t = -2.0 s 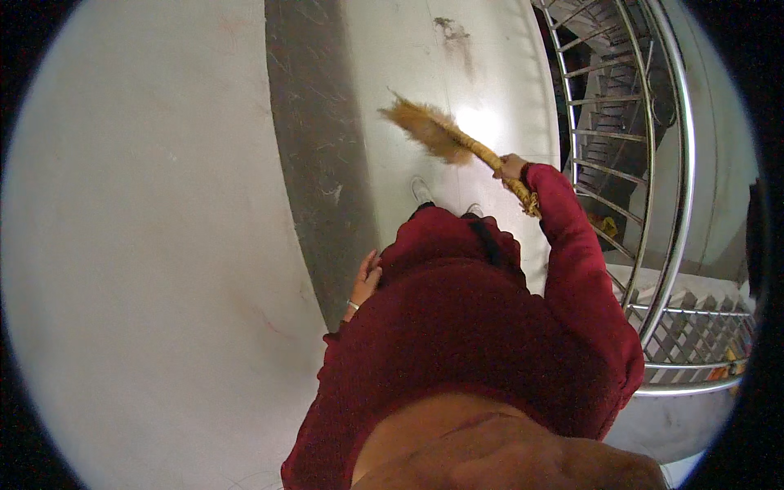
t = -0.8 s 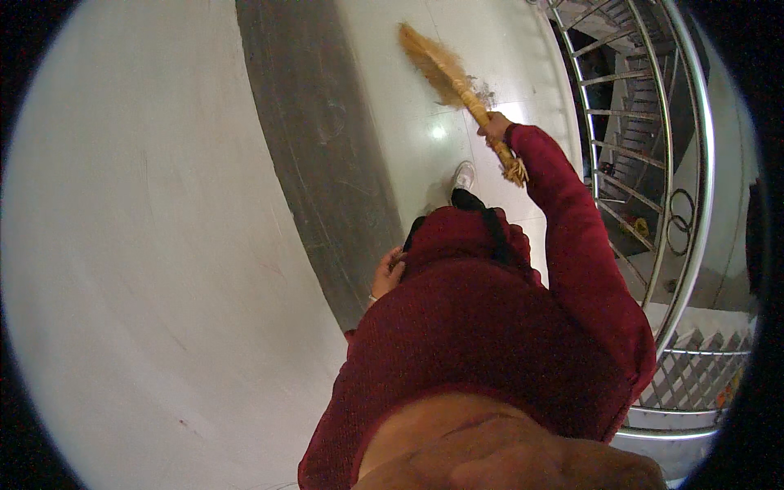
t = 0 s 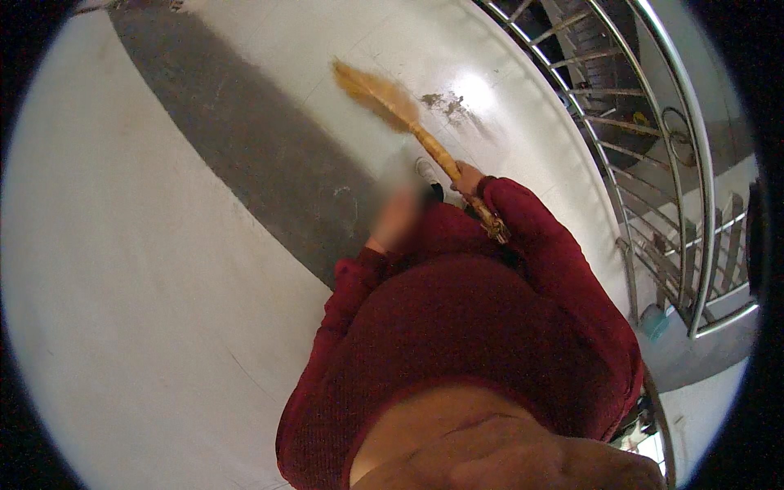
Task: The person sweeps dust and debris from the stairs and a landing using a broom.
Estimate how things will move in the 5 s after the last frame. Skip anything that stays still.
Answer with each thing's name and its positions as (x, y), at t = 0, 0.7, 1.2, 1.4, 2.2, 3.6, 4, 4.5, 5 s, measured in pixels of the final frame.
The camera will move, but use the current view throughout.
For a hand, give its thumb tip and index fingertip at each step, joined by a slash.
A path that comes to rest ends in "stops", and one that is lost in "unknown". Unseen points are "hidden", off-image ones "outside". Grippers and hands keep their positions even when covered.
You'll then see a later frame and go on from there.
straw hand broom: (419, 132) (504, 195) (575, 296) (594, 292) (544, 165) (516, 135) (518, 210) (418, 105) (464, 115)
left hand: (414, 202)/(417, 189) (435, 218)/(441, 210) (462, 227)/(471, 219) (455, 231)/(458, 221) (431, 212)/(435, 202) (399, 195)/(400, 185) (400, 182)/(403, 172) (372, 173)/(375, 165) (385, 168)/(388, 158)
right hand: (452, 184)/(452, 169) (516, 277)/(520, 268) (543, 307)/(539, 311) (578, 287)/(574, 288) (505, 199)/(512, 194) (515, 215)/(511, 209) (489, 213)/(494, 221) (381, 127)/(377, 133) (467, 170)/(468, 176)

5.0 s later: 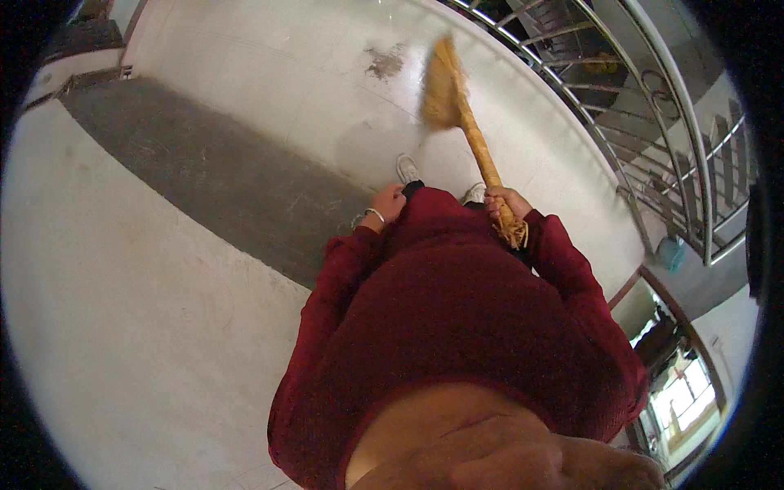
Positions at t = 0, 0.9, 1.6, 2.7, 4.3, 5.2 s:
straw hand broom: (472, 132) (437, 37) (447, 21) (403, 68) (324, 31) outside
left hand: (403, 197)/(402, 185) (393, 181)/(386, 174) (464, 142)/(455, 139) (520, 147)/(511, 150) (394, 83)/(386, 84) (341, 94)/(340, 96)
right hand: (487, 186)/(489, 192) (437, 72)/(442, 76) (493, 43)/(500, 49) (448, 52)/(444, 49) (377, 17)/(380, 13) outside

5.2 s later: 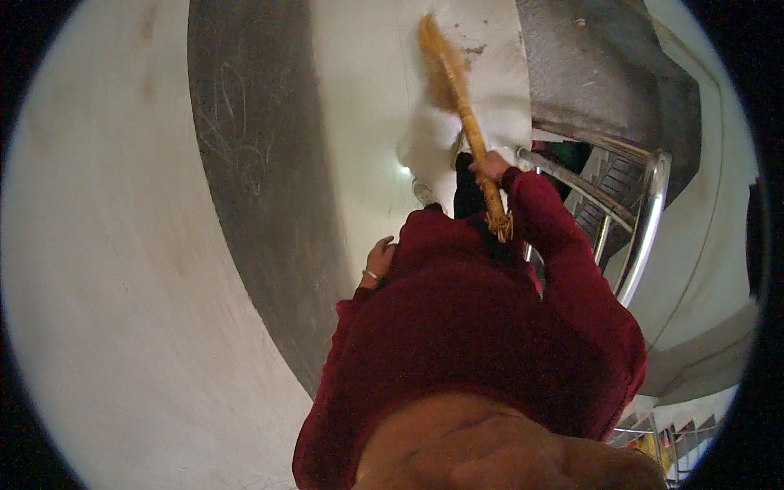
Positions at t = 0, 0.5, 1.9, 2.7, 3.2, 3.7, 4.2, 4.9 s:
straw hand broom: (467, 116) (506, 76) (534, 51) outside outside outside outside outside
left hand: (393, 247)/(392, 237) (424, 199)/(423, 190) (399, 60)/(403, 56) (371, 16)/(371, 19) outside outside outside outside
right hand: (474, 169)/(478, 170) (524, 112)/(529, 123) (539, 90)/(542, 104) (466, 0)/(474, 10) outside/(553, 1) outside outside outside

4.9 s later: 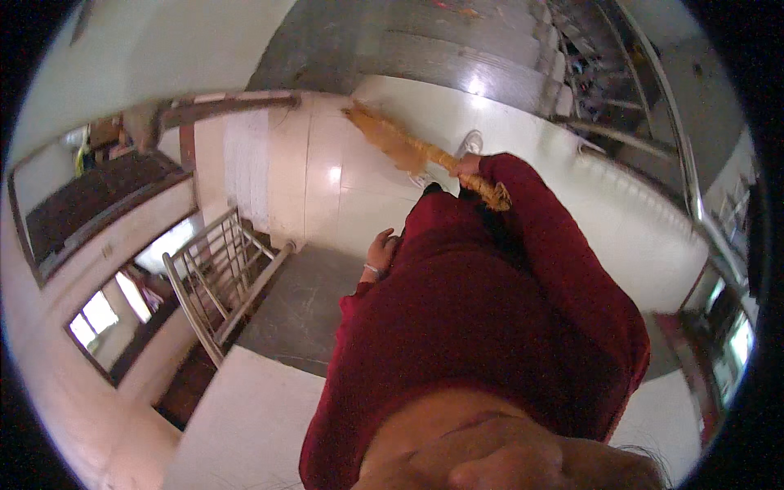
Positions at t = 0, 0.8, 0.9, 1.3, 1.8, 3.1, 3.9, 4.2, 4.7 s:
straw hand broom: (429, 153) (569, 217) (572, 227) (568, 188) (561, 161) (604, 87) (507, 42) (470, 67) (458, 59)
left hand: (393, 239)/(393, 230) (436, 175)/(437, 166) (439, 169)/(440, 160) (435, 159)/(436, 149) (424, 136)/(427, 128) (419, 132)/(419, 127) (436, 142)/(433, 136) (425, 140)/(423, 134) (414, 135)/(414, 129)
right hand: (453, 177)/(462, 180) (552, 262)/(550, 268) (554, 254)/(550, 258) (539, 199)/(540, 200) (542, 200)/(541, 207) (621, 107)/(625, 108) (549, 73)/(547, 67) (497, 88)/(499, 87) (477, 91)/(481, 89)

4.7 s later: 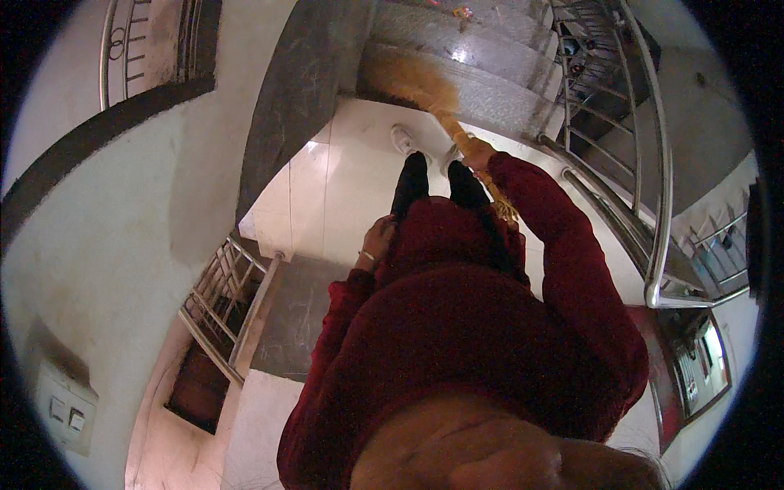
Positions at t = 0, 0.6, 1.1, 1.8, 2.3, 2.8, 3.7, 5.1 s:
straw hand broom: (445, 119) (492, 131) (534, 146) (567, 168) (548, 112) (589, 76) (533, 50) (470, 51)
left hand: (392, 228)/(392, 216) (398, 228)/(397, 217) (424, 228)/(423, 214) (442, 183)/(443, 167) (375, 65)/(375, 49) (382, 103)/(381, 92) (490, 178)/(484, 166) (471, 166)/(463, 155)
right hand: (461, 162)/(466, 157) (506, 171)/(511, 171) (535, 185)/(539, 186) (559, 182)/(556, 187) (542, 119)/(542, 128) (611, 132)/(613, 119) (561, 63)/(555, 55) (486, 74)/(484, 70)

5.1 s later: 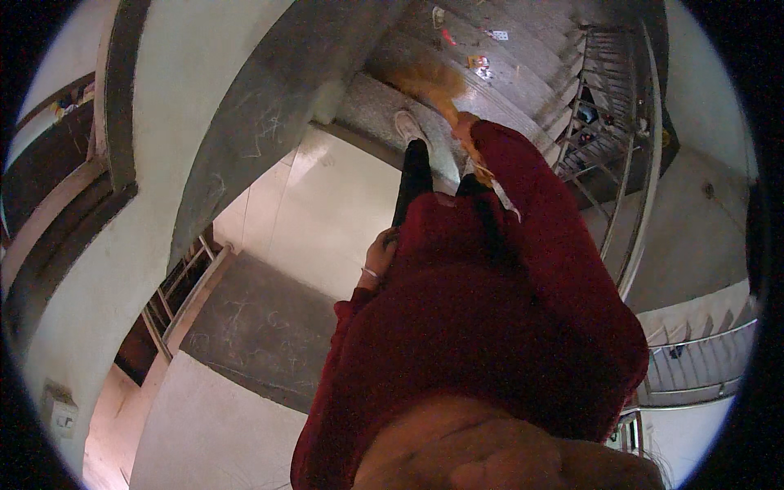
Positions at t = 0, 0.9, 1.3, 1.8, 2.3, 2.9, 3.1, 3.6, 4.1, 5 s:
straw hand broom: (448, 110) (468, 100) (507, 130) (540, 171) (554, 168) (583, 136) (599, 133) (577, 110) (546, 64) (540, 75)
left hand: (393, 242)/(392, 227) (383, 231)/(383, 217) (400, 229)/(400, 214) (427, 232)/(427, 217) (432, 231)/(433, 216) (404, 195)/(406, 181) (410, 184)/(412, 169) (460, 170)/(455, 152) (483, 178)/(477, 160) (477, 153)/(473, 139)
right hand: (456, 141)/(458, 134) (474, 124)/(476, 127) (511, 158)/(510, 154) (542, 189)/(546, 182) (558, 196)/(560, 186) (587, 183)/(592, 174) (615, 182)/(620, 178) (590, 123)/(592, 117) (567, 87)/(563, 76) (555, 104)/(553, 94)

